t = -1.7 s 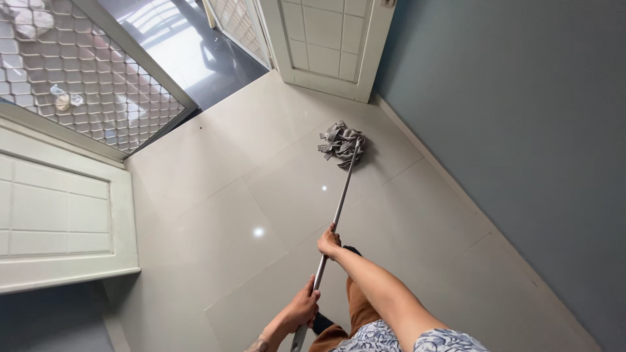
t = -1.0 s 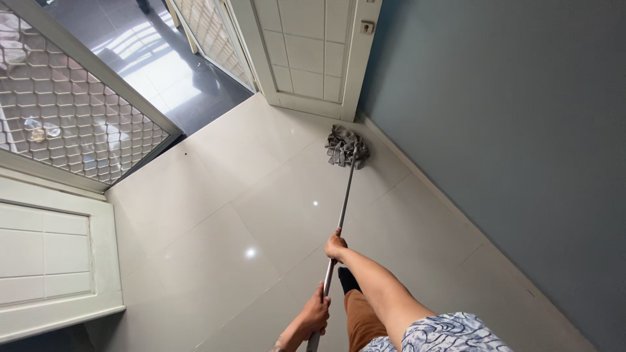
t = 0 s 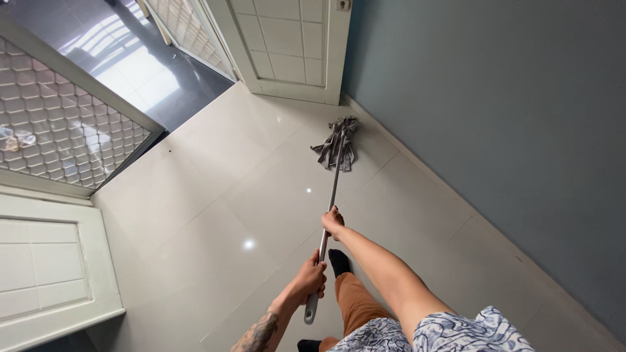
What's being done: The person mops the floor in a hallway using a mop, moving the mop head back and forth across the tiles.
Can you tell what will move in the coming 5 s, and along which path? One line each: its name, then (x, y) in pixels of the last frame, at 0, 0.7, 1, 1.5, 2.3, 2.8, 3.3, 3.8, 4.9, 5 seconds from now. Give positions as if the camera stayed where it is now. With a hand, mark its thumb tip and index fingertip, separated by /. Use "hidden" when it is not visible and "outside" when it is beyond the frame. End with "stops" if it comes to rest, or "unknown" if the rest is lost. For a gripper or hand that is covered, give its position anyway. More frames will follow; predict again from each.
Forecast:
gray string mop with metal handle: (334, 193) (353, 205) (353, 234) (375, 192) (349, 241) (338, 266) (350, 195) (352, 208) (354, 238) (349, 228)
left hand: (323, 263)/(319, 249) (353, 292)/(344, 272) (348, 331)/(348, 318) (381, 265)/(381, 257) (356, 351)/(352, 333) outside/(350, 345) (372, 262)/(370, 254) (377, 287)/(367, 273) (390, 298)/(398, 308) (386, 284)/(393, 293)
right hand: (326, 213)/(330, 210) (348, 239)/(348, 236) (342, 258)/(343, 261) (370, 215)/(369, 217) (344, 276)/(345, 267) (341, 295)/(336, 293) (354, 219)/(352, 214) (355, 241)/(356, 227) (364, 266)/(361, 255) (361, 253)/(357, 241)

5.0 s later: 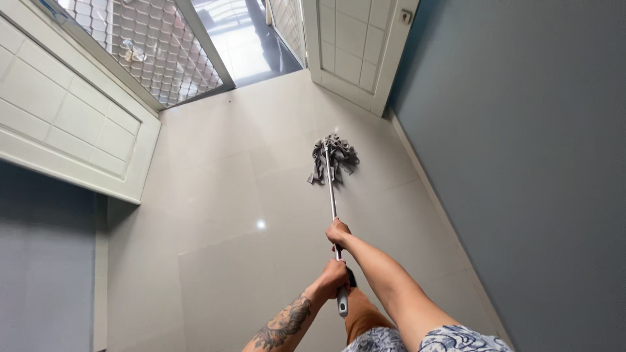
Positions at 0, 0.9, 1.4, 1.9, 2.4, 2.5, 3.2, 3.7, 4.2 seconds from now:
gray string mop with metal handle: (333, 199) (321, 231) (317, 268) (320, 184) (313, 183) (309, 191) (288, 293) (291, 223) (293, 187)
left hand: (344, 257)/(347, 267) (317, 311)/(318, 320) (323, 347)/(325, 351) (326, 226)/(329, 227) (313, 233)/(316, 215) (310, 248)/(310, 228) outside (290, 290)/(286, 275) (296, 239)/(289, 234)
right hand: (335, 228)/(337, 218) (313, 271)/(323, 254) (312, 297)/(317, 286) (316, 206)/(317, 202) (312, 207)/(312, 208) (307, 218)/(309, 217) (277, 326)/(291, 309) (286, 257)/(297, 239) (289, 210)/(296, 213)

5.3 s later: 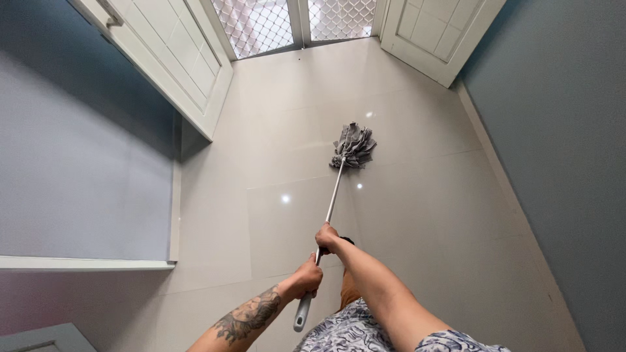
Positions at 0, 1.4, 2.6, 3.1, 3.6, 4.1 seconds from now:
gray string mop with metal handle: (332, 202) (327, 169) (331, 142) (330, 129) (301, 206) (291, 215)
left hand: (318, 268)/(315, 252) (317, 226)/(315, 228) (334, 181)/(331, 187) (327, 178)/(323, 166) (282, 281)/(284, 262) (281, 294)/(279, 272)
right hand: (318, 235)/(330, 219) (318, 197)/(326, 198) (326, 170)/(330, 166) (325, 160)/(331, 150) (289, 234)/(293, 239) (283, 237)/(291, 246)

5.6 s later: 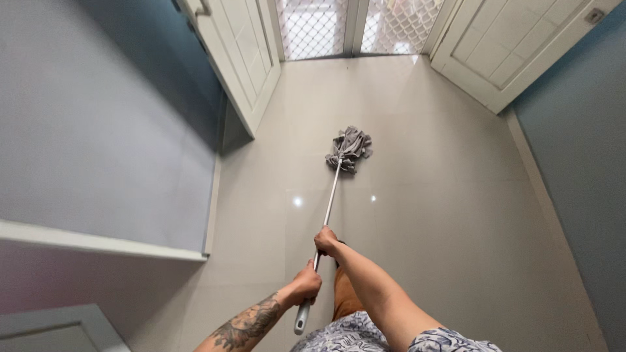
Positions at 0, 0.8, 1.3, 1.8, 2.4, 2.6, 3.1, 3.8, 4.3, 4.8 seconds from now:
gray string mop with metal handle: (330, 204) (314, 203) (330, 151) (321, 166) (267, 236) (275, 222) (300, 151) (283, 177) (249, 237) (263, 202)
left hand: (316, 273)/(312, 261) (306, 253)/(310, 277) (328, 198)/(325, 200) (313, 213)/(309, 204) (246, 302)/(255, 287) (266, 291)/(268, 269) (301, 201)/(297, 185) (278, 228)/(276, 216) (227, 307)/(232, 288) (263, 262)/(260, 246)
right hand: (316, 240)/(320, 237) (304, 228)/(305, 227) (321, 173)/(321, 174) (312, 191)/(314, 187) (255, 262)/(255, 268) (270, 245)/(269, 251) (299, 176)/(299, 180) (275, 207)/(275, 210) (236, 269)/(233, 274) (265, 234)/(262, 236)

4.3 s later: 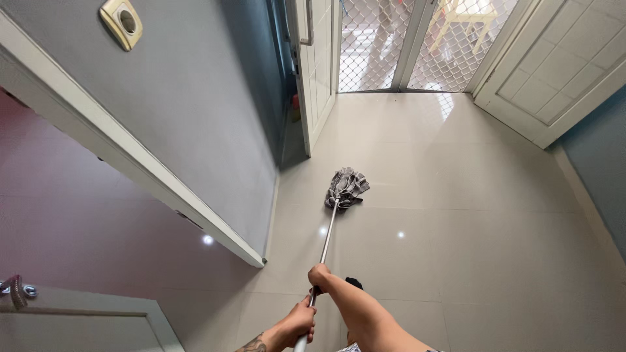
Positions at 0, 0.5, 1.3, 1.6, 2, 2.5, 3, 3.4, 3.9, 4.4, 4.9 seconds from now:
gray string mop with metal handle: (327, 242) (337, 210) (350, 157) (348, 176) (337, 233) (323, 245) (325, 189) (337, 172) (358, 225) (431, 241) (500, 235)
left hand: (314, 309)/(314, 292) (346, 267)/(338, 252) (362, 202)/(353, 193) (366, 226)/(353, 214) (357, 297)/(338, 280) (331, 320)/(324, 299) (334, 243)/(324, 229) (344, 218)/(335, 201) (345, 290)/(342, 263) (402, 294)/(403, 271) (485, 278)/(486, 260)
right hand: (310, 275)/(308, 279) (335, 242)/(333, 244) (348, 188)/(349, 189) (351, 210)/(351, 211) (337, 272)/(338, 272) (322, 287)/(325, 286) (325, 228)/(327, 228) (333, 201)/(332, 203) (344, 253)/(343, 257) (403, 259)/(402, 262) (469, 249)/(466, 251)

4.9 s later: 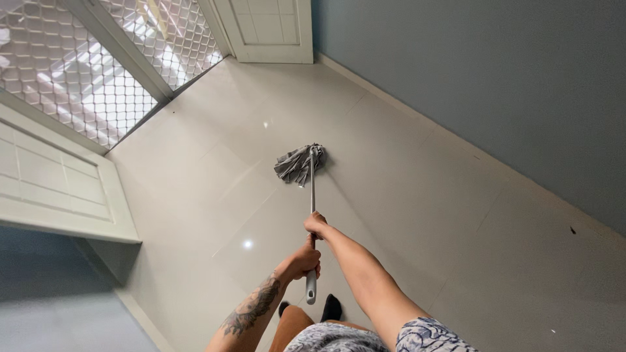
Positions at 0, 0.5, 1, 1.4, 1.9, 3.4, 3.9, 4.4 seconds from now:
gray string mop with metal handle: (313, 196) (337, 146) (362, 116) (380, 120) (401, 164) (412, 117) (434, 179) (441, 201)
left hand: (317, 255)/(314, 232) (336, 198)/(329, 179) (366, 162)/(356, 150) (400, 165)/(383, 154) (431, 220)/(418, 207) (448, 168)/(441, 161) (473, 249)/(470, 238) (485, 270)/(483, 261)
right hand: (308, 220)/(310, 221) (331, 175)/(337, 171) (355, 148)/(357, 147) (379, 150)/(379, 148) (405, 196)/(403, 199) (418, 149)/(416, 149) (435, 214)/(433, 213) (436, 231)/(435, 232)

